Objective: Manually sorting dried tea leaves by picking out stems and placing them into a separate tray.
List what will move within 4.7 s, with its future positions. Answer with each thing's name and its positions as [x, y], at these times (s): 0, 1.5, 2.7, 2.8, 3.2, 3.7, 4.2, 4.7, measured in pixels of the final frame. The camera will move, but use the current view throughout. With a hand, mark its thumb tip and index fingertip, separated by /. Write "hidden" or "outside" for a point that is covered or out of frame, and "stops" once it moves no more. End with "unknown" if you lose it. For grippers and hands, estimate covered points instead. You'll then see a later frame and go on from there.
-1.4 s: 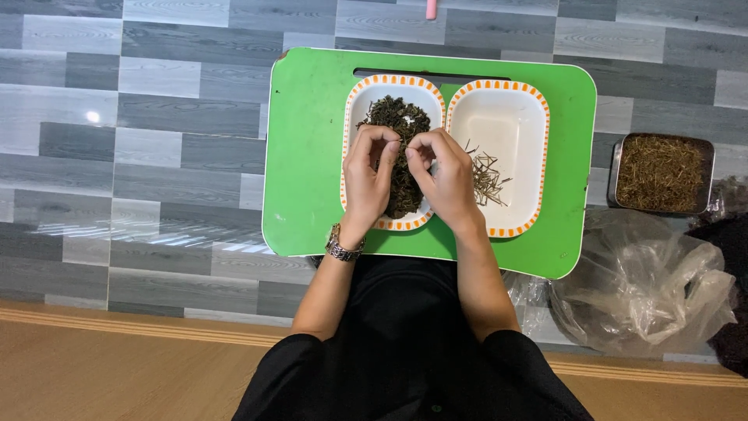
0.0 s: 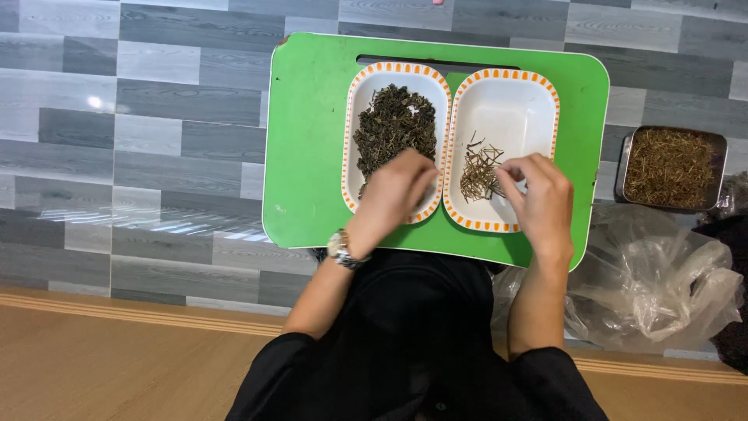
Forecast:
left hand: [436, 172]/[433, 171] [371, 151]/[370, 149] [381, 157]/[375, 154] [380, 156]/[376, 155] [381, 156]/[377, 152] [374, 154]/[377, 154] [383, 149]/[379, 152] [382, 140]/[380, 132]
right hand: [499, 169]/[502, 170] [398, 132]/[397, 135] [425, 165]/[424, 163] [426, 169]/[424, 164] [430, 176]/[428, 170] [432, 182]/[430, 177] stops

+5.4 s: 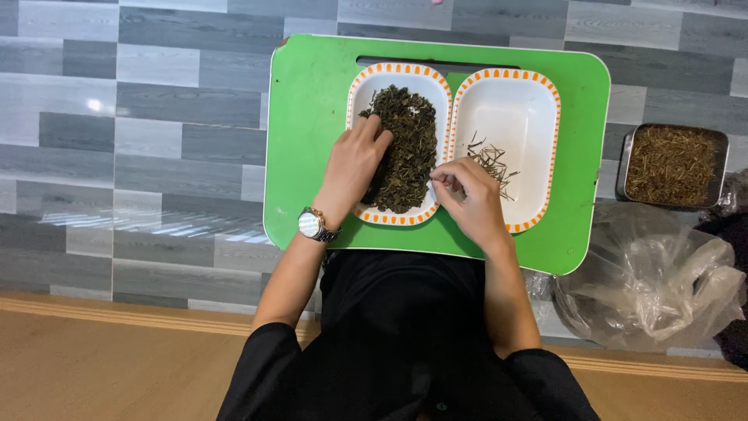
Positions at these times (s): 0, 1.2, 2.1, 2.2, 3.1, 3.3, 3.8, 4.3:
thin dried tea stem: hidden hidden [400, 146] [401, 148] [428, 176] [428, 177] [430, 177] [437, 179]
left hand: [379, 142]/[384, 146] [383, 148]/[386, 154] [396, 148]/[398, 145] [397, 150]/[399, 148] [425, 177]/[425, 175] [426, 179]/[427, 175] [424, 177]/[429, 171] [430, 180]/[438, 176]

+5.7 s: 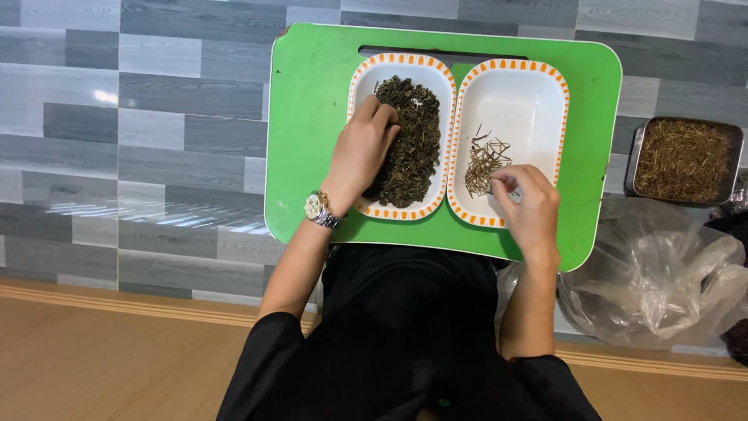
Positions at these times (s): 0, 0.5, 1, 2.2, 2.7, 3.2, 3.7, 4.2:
thin dried tea stem: hidden hidden hidden [406, 120] [453, 179] [466, 180] hidden hidden
left hand: [396, 128]/[393, 122] [389, 125]/[390, 123] [381, 124]/[389, 123] [399, 123]/[405, 117] [444, 188]/[446, 190] [446, 179]/[450, 177] [434, 142]/[426, 123] [421, 130]/[416, 125]
right hand: [497, 178]/[496, 177] [493, 177]/[491, 175] [487, 176]/[488, 173] [463, 173]/[463, 173] [449, 184]/[452, 184] [468, 179]/[471, 181] [487, 170]/[493, 170] [485, 172]/[490, 171]

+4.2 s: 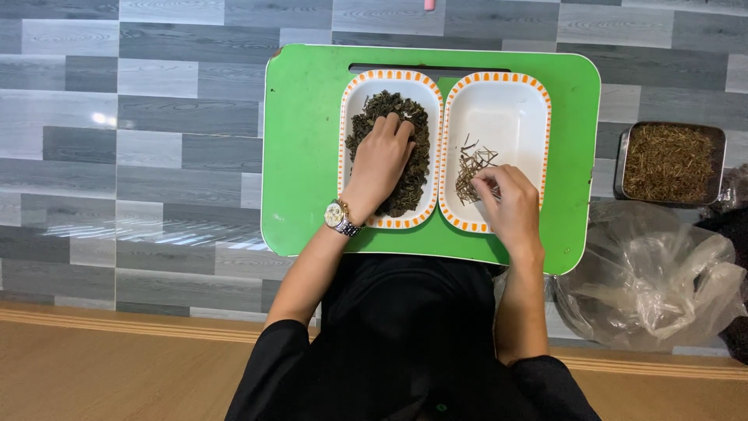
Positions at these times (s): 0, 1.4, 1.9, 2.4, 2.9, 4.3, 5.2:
left hand: [410, 142]/[406, 136] [404, 139]/[404, 143] [397, 129]/[399, 132] [406, 132]/[407, 133] [407, 131]/[413, 128] [385, 113]/[379, 106] [377, 142]/[386, 145]
right hand: [474, 179]/[478, 179] [470, 180]/[475, 177] [469, 180]/[474, 178] [469, 180]/[473, 177] [466, 181]/[471, 178] [415, 139]/[420, 138] [411, 139]/[413, 136]

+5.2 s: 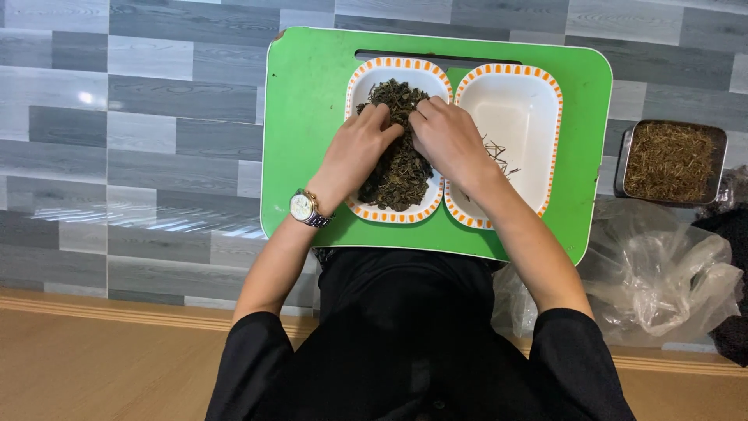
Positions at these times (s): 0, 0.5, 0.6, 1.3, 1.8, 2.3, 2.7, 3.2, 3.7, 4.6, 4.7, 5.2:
thin dried tea stem: hidden hidden hidden hidden hidden hidden hidden hidden hidden [400, 143] [401, 145] [423, 183]
left hand: [384, 134]/[393, 137] [394, 131]/[396, 139] [395, 131]/[395, 138] [390, 135]/[393, 141] [396, 132]/[395, 143] [401, 135]/[396, 142] [404, 139]/[396, 142] [395, 134]/[393, 137] [386, 132]/[390, 133] [398, 142]/[395, 142] [400, 143]/[398, 144] [423, 185]/[419, 182]
right hand: [418, 132]/[420, 129] [418, 128]/[419, 126] [418, 128]/[420, 127] [483, 162]/[486, 160] [490, 176]/[490, 168] [489, 175]/[489, 173] [487, 176]/[489, 177] [483, 179]/[489, 179] [481, 179]/[488, 180] [485, 178]/[492, 178] [482, 177]/[489, 176] [420, 183]/[422, 177]

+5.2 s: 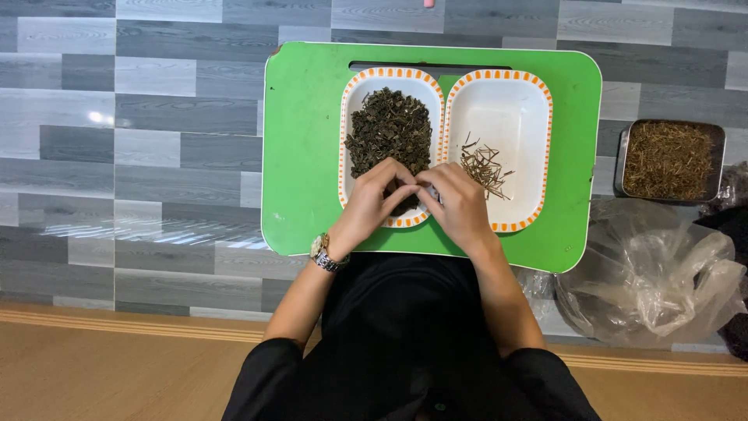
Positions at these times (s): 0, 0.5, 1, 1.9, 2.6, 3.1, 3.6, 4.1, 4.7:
thin dried tea stem: [417, 185] [460, 177] hidden hidden hidden hidden hidden hidden hidden
thin dried tea stem: hidden hidden hidden hidden [409, 152] [409, 151] [410, 148] [449, 151] [483, 162]
left hand: [418, 187]/[414, 184] [402, 181]/[402, 176] [418, 132]/[412, 128] [410, 125]/[405, 128] [407, 149]/[401, 153] [405, 145]/[400, 150] [406, 147]/[401, 151] [388, 152]/[385, 156] [401, 154]/[393, 146]
right hand: [415, 186]/[416, 179] [463, 177]/[464, 178] [474, 178]/[483, 178] [466, 165]/[469, 165] [413, 158]/[416, 145] [411, 157]/[415, 146] [414, 150]/[415, 146] [449, 152]/[450, 153] [486, 164]/[491, 169]

